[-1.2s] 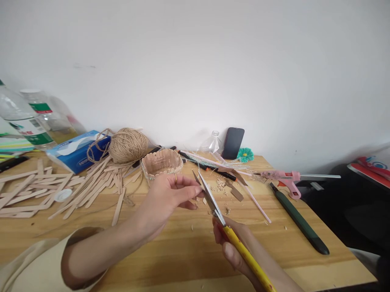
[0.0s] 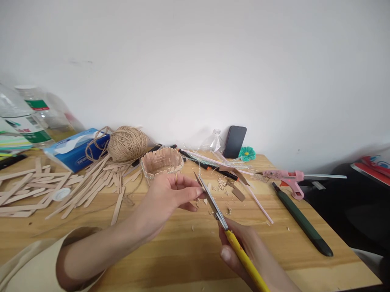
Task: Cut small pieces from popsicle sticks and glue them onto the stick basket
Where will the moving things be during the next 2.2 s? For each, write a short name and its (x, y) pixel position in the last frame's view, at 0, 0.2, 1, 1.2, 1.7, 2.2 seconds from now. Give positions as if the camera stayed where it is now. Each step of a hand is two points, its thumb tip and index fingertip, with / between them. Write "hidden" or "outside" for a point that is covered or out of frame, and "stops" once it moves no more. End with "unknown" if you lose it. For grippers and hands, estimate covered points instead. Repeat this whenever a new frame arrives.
right hand: (215, 244)/(229, 252) (209, 239)/(230, 248) (213, 249)/(219, 246) (215, 241)/(224, 247) (206, 241)/(229, 247) (227, 250)/(231, 253)

